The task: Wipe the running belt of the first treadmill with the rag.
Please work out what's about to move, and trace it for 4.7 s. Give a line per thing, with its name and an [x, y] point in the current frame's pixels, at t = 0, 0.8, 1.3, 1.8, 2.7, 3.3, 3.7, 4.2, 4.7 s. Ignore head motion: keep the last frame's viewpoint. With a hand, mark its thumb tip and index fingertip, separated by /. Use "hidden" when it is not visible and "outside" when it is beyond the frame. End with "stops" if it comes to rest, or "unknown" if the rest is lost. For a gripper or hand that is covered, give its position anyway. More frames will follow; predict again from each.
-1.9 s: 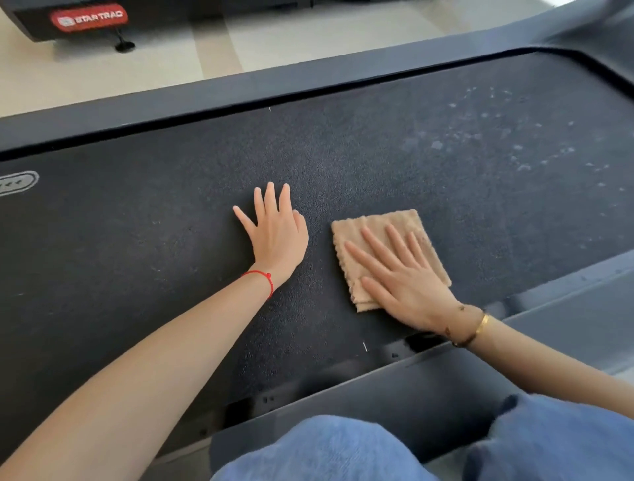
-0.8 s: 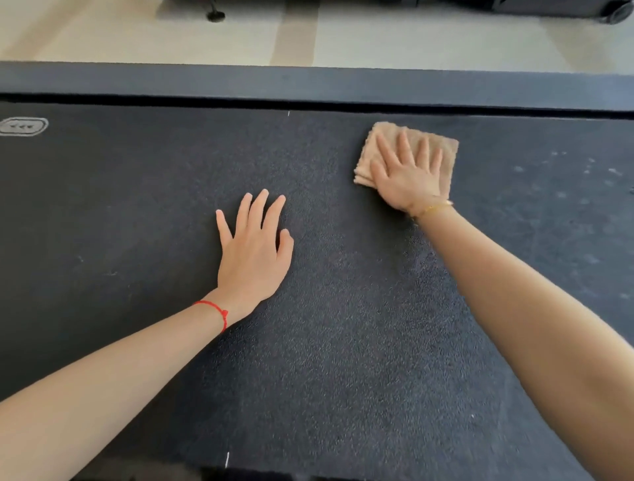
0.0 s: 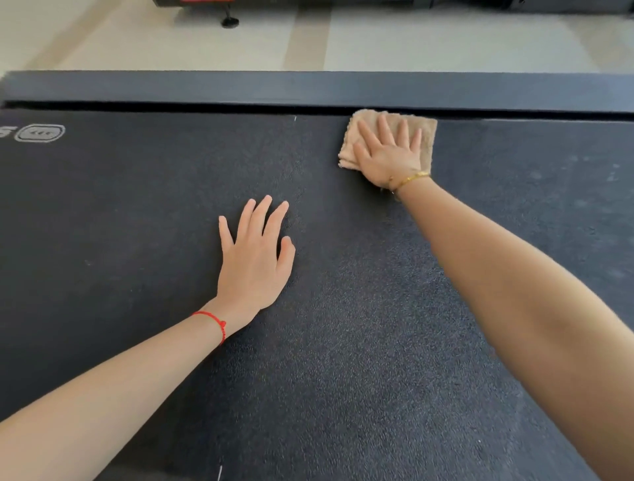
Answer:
folded beige rag: [388, 145] [375, 228] [375, 268] [376, 289] [373, 390] [404, 366] [500, 308] [490, 283] [448, 238]
left hand: [283, 236]/[279, 202] [282, 235]/[279, 203] [281, 235]/[278, 203] [281, 236]/[278, 204] [281, 238]/[278, 205] [281, 240]/[280, 209] [326, 251]/[324, 216] [341, 257]/[335, 220] [340, 258]/[335, 220]
right hand: [360, 145]/[363, 124] [342, 238]/[338, 202] [340, 279]/[338, 238] [337, 300]/[338, 255] [338, 415]/[326, 358] [364, 387]/[356, 331] [460, 307]/[460, 264] [457, 286]/[453, 247] [419, 245]/[411, 211]

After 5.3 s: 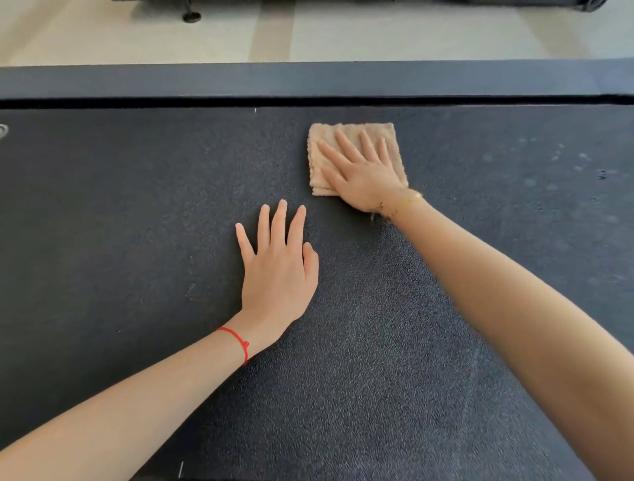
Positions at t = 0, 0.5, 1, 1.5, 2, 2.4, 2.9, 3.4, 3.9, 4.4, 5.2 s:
folded beige rag: [356, 159] [400, 129] [427, 168] [411, 269] [403, 349] [509, 327] [503, 321] [483, 250] [479, 163] [488, 180] [494, 158]
left hand: [305, 245]/[298, 208] [306, 244]/[299, 208] [305, 244]/[299, 208] [304, 244]/[297, 208] [304, 247]/[299, 209] [345, 251]/[343, 208] [362, 246]/[355, 208] [363, 247]/[355, 212] [373, 249]/[357, 211] stops
right hand: [327, 167]/[322, 142] [370, 129]/[375, 109] [396, 171]/[396, 145] [384, 281]/[375, 240] [367, 365]/[361, 312] [471, 328]/[471, 281] [473, 339]/[456, 288] [452, 263]/[439, 223] [447, 165]/[448, 140] [459, 187]/[453, 159] [465, 160]/[462, 137]

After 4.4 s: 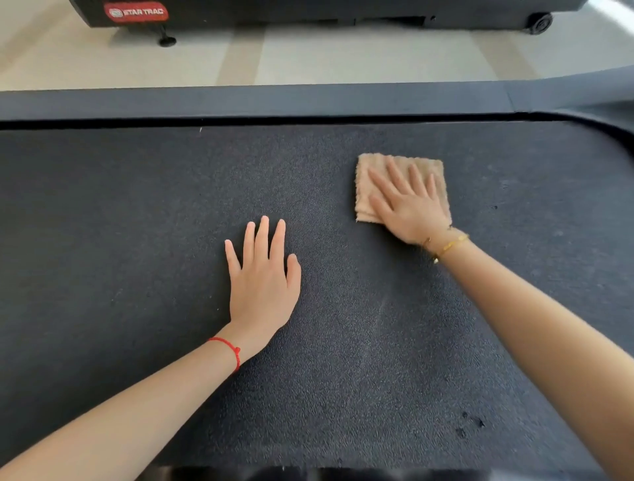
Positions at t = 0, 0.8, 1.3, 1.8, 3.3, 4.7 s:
folded beige rag: [401, 189] [409, 169] [403, 277] [377, 341] [461, 339] [497, 190]
left hand: [289, 256]/[277, 220] [290, 255]/[277, 219] [289, 255]/[277, 221] [289, 255]/[278, 222] [339, 254]/[333, 219] [359, 239]/[353, 205]
right hand: [374, 196]/[372, 171] [382, 172]/[383, 150] [379, 291]/[366, 253] [348, 365]/[333, 317] [430, 354]/[418, 308] [467, 190]/[467, 166]

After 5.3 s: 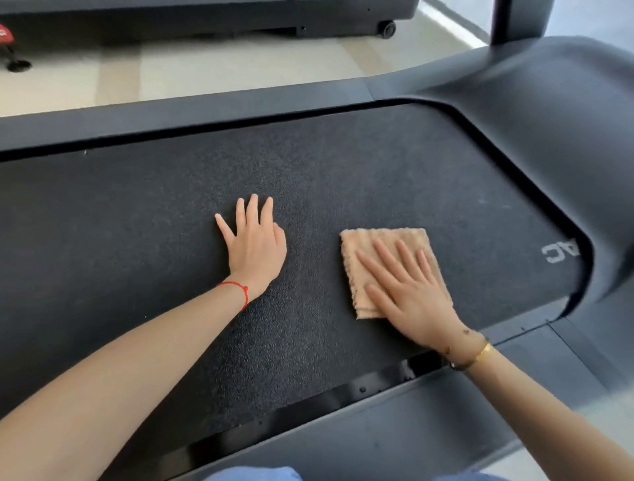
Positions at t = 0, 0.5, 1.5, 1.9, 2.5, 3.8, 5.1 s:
folded beige rag: [393, 272] [420, 290] [470, 196] [446, 197] [420, 127] [253, 250] [130, 224]
left hand: [273, 225]/[266, 198] [330, 225]/[324, 196] [352, 221]/[340, 194] [352, 222]/[337, 193] [350, 211]/[337, 183] [153, 290]/[120, 261] [125, 325]/[82, 314]
right hand: [373, 283]/[364, 250] [399, 304]/[389, 268] [448, 202]/[442, 179] [425, 207]/[415, 183] [400, 128]/[399, 115] [240, 277]/[213, 256] [109, 251]/[85, 231]

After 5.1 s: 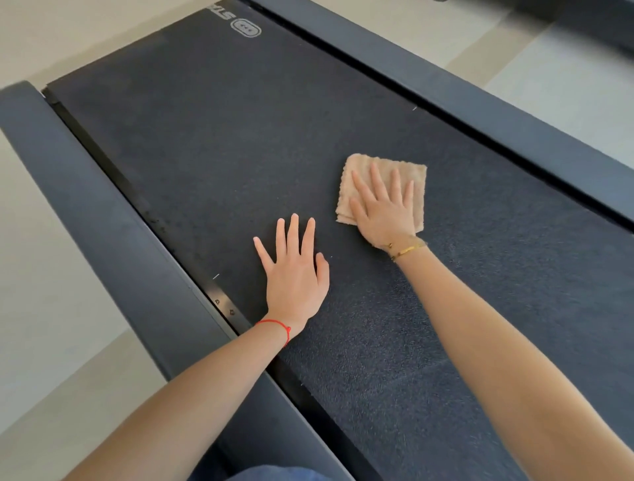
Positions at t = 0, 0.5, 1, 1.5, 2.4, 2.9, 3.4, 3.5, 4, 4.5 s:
folded beige rag: [382, 193] [428, 206] [406, 231] [405, 291] [320, 307] [267, 243] [253, 237] [251, 230] [223, 143] [205, 122]
left hand: [316, 254]/[308, 222] [317, 255]/[308, 222] [316, 255]/[308, 223] [315, 256]/[308, 222] [226, 271]/[220, 242] [167, 236]/[164, 206] [168, 227]/[170, 197] [163, 215]/[163, 183] [139, 153]/[136, 128] [139, 134]/[134, 110]
right hand: [355, 200]/[357, 173] [401, 206]/[406, 180] [383, 243]/[378, 213] [375, 304]/[375, 265] [293, 325]/[287, 287] [236, 249]/[240, 217] [230, 243]/[232, 210] [227, 235]/[232, 203] [197, 147]/[203, 124] [184, 130]/[187, 107]

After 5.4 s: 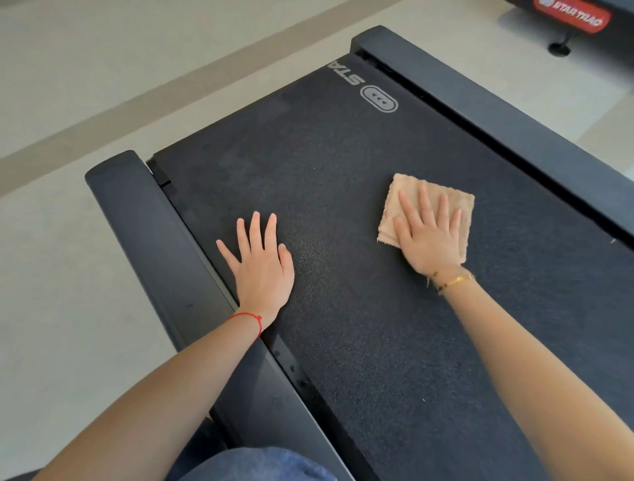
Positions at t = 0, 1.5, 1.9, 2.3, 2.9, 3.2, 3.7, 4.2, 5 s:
folded beige rag: [427, 217] [440, 190] [402, 261] [424, 247] [441, 262] [398, 261] [458, 240] [388, 241] [331, 174]
right hand: [400, 218]/[405, 192] [412, 189]/[419, 166] [377, 274]/[374, 239] [392, 248]/[399, 218] [413, 263]/[418, 232] [369, 269]/[369, 236] [429, 237]/[436, 211] [363, 251]/[362, 221] [307, 185]/[304, 160]

